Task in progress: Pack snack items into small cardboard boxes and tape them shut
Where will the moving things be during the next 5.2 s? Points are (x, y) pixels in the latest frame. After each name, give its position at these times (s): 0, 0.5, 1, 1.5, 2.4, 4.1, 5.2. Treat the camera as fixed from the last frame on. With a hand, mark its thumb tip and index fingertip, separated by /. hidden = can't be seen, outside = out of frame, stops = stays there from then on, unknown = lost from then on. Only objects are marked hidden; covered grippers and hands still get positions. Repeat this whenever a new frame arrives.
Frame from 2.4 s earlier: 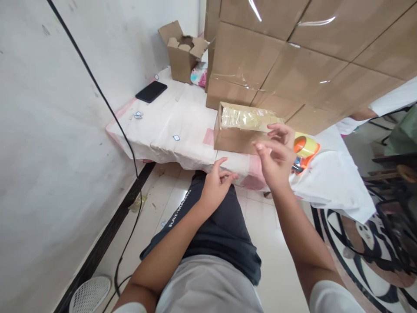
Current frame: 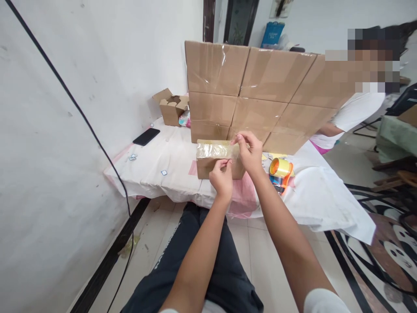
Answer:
small taped cardboard box: (220, 157) (219, 158) (219, 157) (219, 157) (221, 158) (225, 160) (383, 170)
left hand: (230, 161)/(229, 163) (232, 162)/(223, 160) (235, 162)/(216, 151) (232, 163)/(214, 154) (226, 165)/(217, 157) (222, 171)/(218, 163) (228, 185)/(226, 180)
right hand: (239, 136)/(235, 138) (240, 137)/(236, 140) (240, 138)/(235, 141) (240, 130)/(235, 136) (232, 129)/(231, 135) (235, 140)/(239, 150) (353, 200)/outside

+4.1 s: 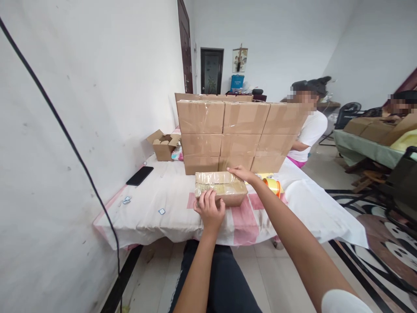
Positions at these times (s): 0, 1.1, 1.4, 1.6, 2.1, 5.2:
small taped cardboard box: (220, 188) (329, 178) (313, 184) (309, 178) (297, 166) (300, 162)
small cardboard box with flaps: (164, 146) (164, 146) (164, 146) (164, 146) (164, 146) (221, 197)
pink and blue soft pack: (177, 154) (177, 154) (177, 154) (177, 154) (177, 154) (270, 174)
left hand: (219, 199)/(215, 192) (227, 212)/(225, 207) (227, 213)/(226, 210) (227, 212)/(227, 210) (226, 211)/(227, 212) (212, 192)/(212, 195)
right hand: (226, 169)/(231, 176) (331, 207)/(372, 198) (319, 191)/(339, 187) (308, 184)/(327, 177) (295, 171)/(301, 161) (295, 176)/(302, 189)

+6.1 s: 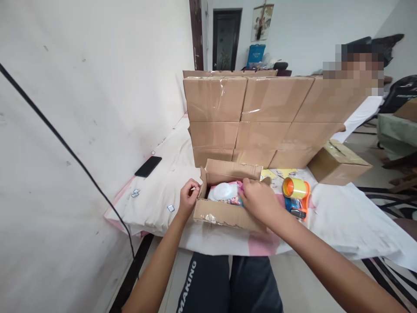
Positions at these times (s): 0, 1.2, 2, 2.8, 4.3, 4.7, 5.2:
small cardboard box with flaps: (231, 198) (235, 199) (234, 197) (234, 189) (230, 190) stops
orange and blue tape dispenser: (296, 197) (296, 197) (297, 198) (290, 191) (320, 221) (321, 231) (319, 216)
left hand: (200, 187)/(198, 192) (204, 190)/(199, 175) (231, 207)/(239, 190) (227, 201)/(234, 185) (315, 197)/(310, 189) (305, 197)/(296, 194) (319, 224)/(315, 233)
right hand: (244, 189)/(244, 191) (273, 182)/(276, 168) (306, 196)/(318, 196) (304, 190)/(298, 189) (367, 229)/(336, 218) (400, 223)/(343, 221) unknown

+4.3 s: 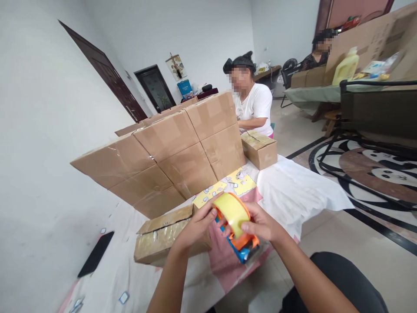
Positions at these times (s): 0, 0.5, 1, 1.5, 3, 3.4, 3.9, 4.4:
orange and blue tape dispenser: (236, 226) (235, 238) (237, 219) (239, 205) (253, 206) stops
strip of clear tape: hidden hidden hidden (236, 239) (166, 285) (194, 233) (190, 245) (152, 305)
left hand: (218, 208)/(222, 196) (207, 215)/(212, 210) (230, 233)/(240, 239) (236, 243)/(244, 255) (168, 288)/(172, 292) (191, 232)/(194, 244) (196, 256)/(198, 261) outside/(161, 295)
right hand: (239, 227)/(227, 224) (244, 212)/(222, 230) unknown

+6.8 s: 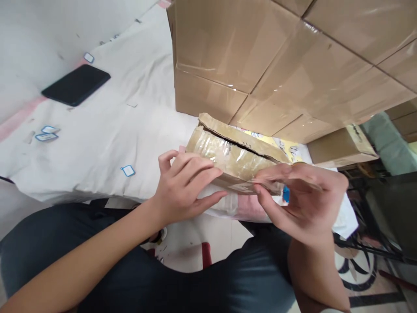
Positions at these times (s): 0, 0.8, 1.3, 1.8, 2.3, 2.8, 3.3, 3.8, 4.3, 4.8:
orange and blue tape dispenser: (285, 193) (285, 193) (285, 193) (285, 193) (285, 193) (285, 193) (285, 193) (285, 193) (285, 193) (297, 184)
strip of clear tape: (238, 182) (235, 184) (236, 180) (237, 174) (246, 166) (259, 150) (247, 147) (242, 146) (252, 157) hidden
left hand: (226, 190)/(219, 174) (229, 186)/(219, 170) (239, 189)/(225, 169) (239, 180)/(224, 172) (226, 176)/(226, 173) (243, 179)/(248, 151) (233, 182)/(243, 156) (229, 180)/(237, 161) (219, 178)/(237, 175) (223, 183)/(237, 179)

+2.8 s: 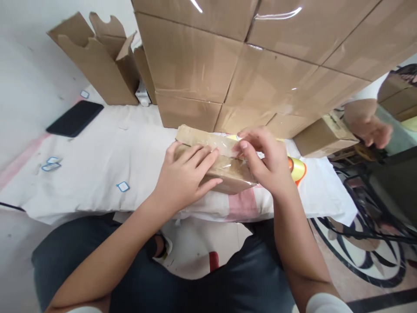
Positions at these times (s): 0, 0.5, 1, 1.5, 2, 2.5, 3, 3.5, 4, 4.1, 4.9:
small cardboard box with flaps: (215, 161) (215, 162) (213, 160) (216, 162) (218, 159) (217, 159) (312, 156) (350, 165) (322, 122) (321, 126) hidden
orange and blue tape dispenser: (296, 170) (296, 170) (296, 170) (296, 170) (298, 179) (290, 180) stops
strip of clear tape: (227, 151) (221, 150) (218, 150) (229, 158) hidden hidden hidden hidden hidden hidden hidden
left hand: (220, 178)/(220, 153) (213, 183)/(216, 158) (209, 181)/(213, 163) (201, 181)/(215, 176) (209, 186)/(218, 180) (219, 178)/(232, 166) (227, 201)/(254, 195) (219, 204)/(237, 197) (220, 207)/(232, 198) (222, 211)/(235, 199) (127, 74)/(71, 62)
right hand: (241, 146)/(235, 138) (230, 139)/(232, 146) (229, 138)/(227, 144) (248, 137)/(245, 147) (304, 178)/(312, 166) (235, 208)/(253, 158) (321, 208)/(377, 194) (334, 174)/(363, 173) (317, 128)/(330, 127) (321, 121)/(330, 124) (141, 104)/(146, 103)

